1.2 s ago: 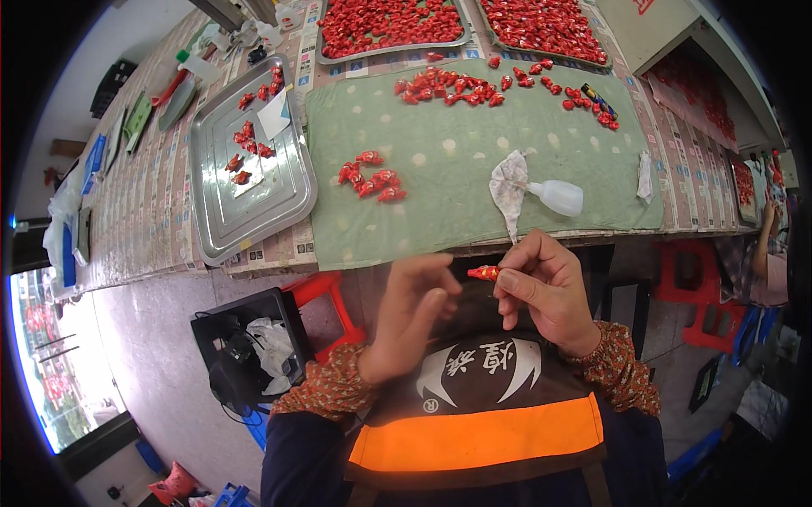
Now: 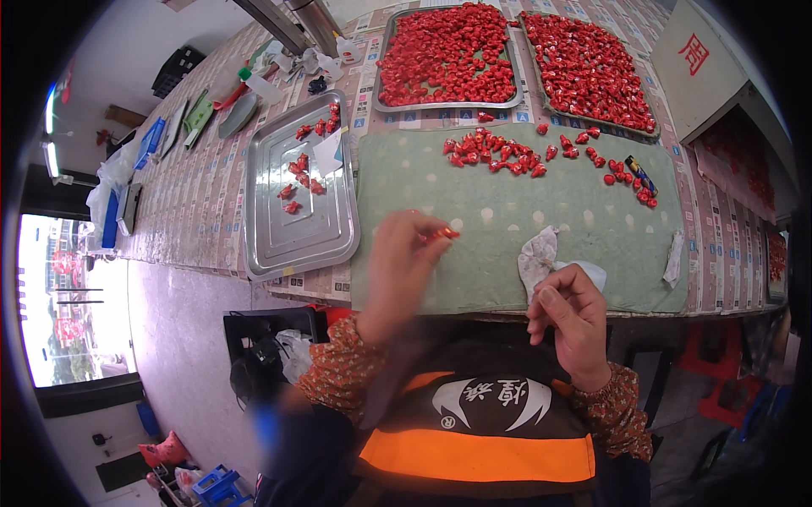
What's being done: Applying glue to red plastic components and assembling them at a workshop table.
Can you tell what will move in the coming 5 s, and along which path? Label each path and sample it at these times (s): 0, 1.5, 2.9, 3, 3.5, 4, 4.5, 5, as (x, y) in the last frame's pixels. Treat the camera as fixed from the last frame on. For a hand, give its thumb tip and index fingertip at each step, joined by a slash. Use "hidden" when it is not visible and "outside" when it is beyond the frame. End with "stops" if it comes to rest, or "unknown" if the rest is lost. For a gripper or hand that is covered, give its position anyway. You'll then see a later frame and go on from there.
assembled red plastic piece: (445, 233) hidden (422, 208) stops
translucent white glue bottle: (589, 275) (571, 273) (575, 332) (575, 332) (574, 335) (570, 338) (558, 341) (554, 341)
left hand: (445, 245)/(441, 233) (457, 169)/(458, 157) (491, 271)/(508, 278) (496, 273)/(510, 276) (489, 273)/(501, 284) (486, 275)/(502, 281) (490, 278)/(504, 291) (492, 282)/(507, 292)
right hand: (549, 291)/(544, 293) (565, 285)/(571, 248) (562, 340)/(579, 310) (561, 340)/(578, 309) (561, 343)/(578, 312) (555, 344)/(572, 314) (541, 345)/(558, 322) (537, 346)/(552, 323)

